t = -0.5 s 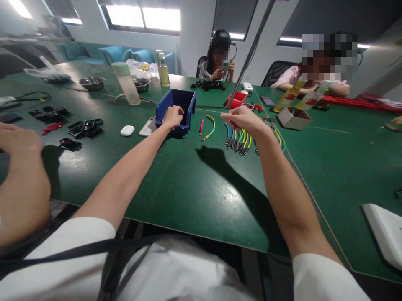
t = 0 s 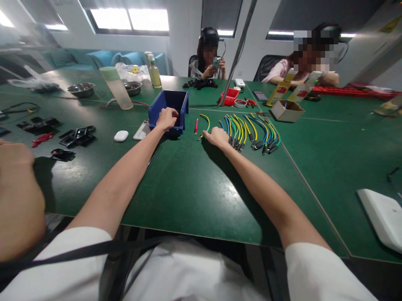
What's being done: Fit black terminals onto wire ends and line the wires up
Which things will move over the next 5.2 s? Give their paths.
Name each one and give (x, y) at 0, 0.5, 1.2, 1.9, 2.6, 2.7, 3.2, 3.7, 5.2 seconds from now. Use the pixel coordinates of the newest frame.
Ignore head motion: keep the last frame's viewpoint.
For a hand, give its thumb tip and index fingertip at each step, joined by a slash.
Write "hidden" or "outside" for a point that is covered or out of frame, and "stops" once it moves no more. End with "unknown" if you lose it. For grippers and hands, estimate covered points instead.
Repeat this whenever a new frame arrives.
yellow wire: (209, 123) (211, 123) (210, 123) (213, 122) (221, 125) (223, 126) (236, 133) (242, 131) (242, 130)
right hand: (203, 131)/(211, 135) (206, 133)/(209, 134) (202, 129)/(205, 134) (205, 132)/(207, 135) (212, 139)/(215, 142) (214, 141)/(216, 144) (221, 151)/(223, 153) (222, 151)/(225, 153) (225, 150)/(227, 153)

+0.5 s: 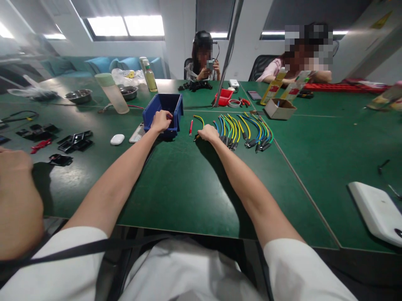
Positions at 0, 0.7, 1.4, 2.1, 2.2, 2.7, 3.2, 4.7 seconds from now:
yellow wire: (203, 124) (202, 124) (205, 123) (211, 125) (213, 126) (225, 132) (229, 130) (229, 129)
left hand: (171, 123)/(173, 118) (171, 122)/(172, 118) (171, 121)/(172, 118) (170, 120)/(171, 117) (169, 118)/(170, 115) (168, 116)/(168, 111) (167, 112)/(164, 108) (201, 162)/(204, 160)
right hand: (201, 133)/(203, 134) (196, 130)/(199, 135) (199, 132)/(201, 136) (205, 140)/(207, 142) (206, 141)/(209, 144) (213, 150)/(216, 152) (214, 150)/(217, 153) (216, 149)/(219, 152)

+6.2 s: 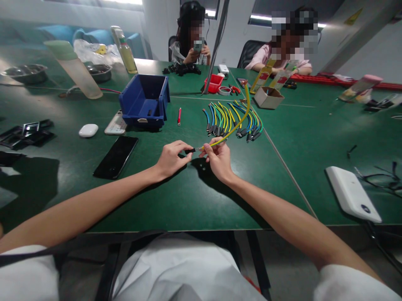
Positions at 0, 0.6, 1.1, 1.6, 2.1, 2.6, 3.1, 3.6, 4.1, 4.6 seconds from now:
yellow wire: (237, 126) (237, 126) (237, 127) (237, 128) (235, 128) (233, 128) (233, 128) (233, 127) (232, 130) (232, 132)
right hand: (205, 144)/(210, 145) (204, 145)/(209, 146) (203, 146)/(209, 146) (202, 146)/(207, 146) (200, 147)/(206, 148) (199, 148)/(204, 149) stops

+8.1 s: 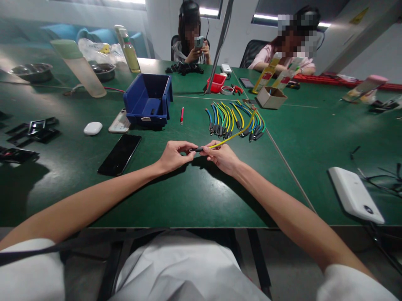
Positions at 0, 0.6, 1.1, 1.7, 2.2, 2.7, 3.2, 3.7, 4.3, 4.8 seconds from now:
yellow wire: (237, 134) (236, 134) (237, 135) (229, 131) (224, 126) (224, 124) (224, 123) (231, 117) (274, 109) (281, 122)
black terminal sleeve: (199, 149) (198, 149) (198, 148) (199, 150) (201, 150) (200, 150) (201, 150) (209, 141) (245, 129) (263, 138)
right hand: (203, 148)/(206, 148) (202, 149)/(207, 149) (201, 147)/(207, 148) (203, 145)/(210, 139) (204, 144)/(216, 128) (203, 146)/(215, 128) (203, 145)/(218, 127) (212, 136)/(225, 121) (249, 124)/(263, 116) (265, 134)/(280, 128)

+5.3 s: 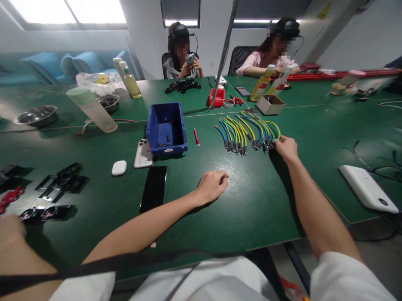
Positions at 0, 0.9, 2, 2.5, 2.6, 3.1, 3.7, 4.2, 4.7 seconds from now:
black terminal sleeve: hidden hidden hidden hidden hidden hidden (183, 144) (198, 156) (196, 154)
left hand: (226, 180)/(230, 178) (230, 174)/(231, 173) (179, 135)/(174, 133) unknown
right hand: (277, 140)/(277, 140) (276, 140)/(275, 138) (281, 147)/(279, 144) (258, 158)/(254, 155) (251, 160)/(246, 157) (232, 161)/(226, 158) (217, 155)/(211, 151) (214, 153)/(211, 149) (199, 140)/(201, 138)

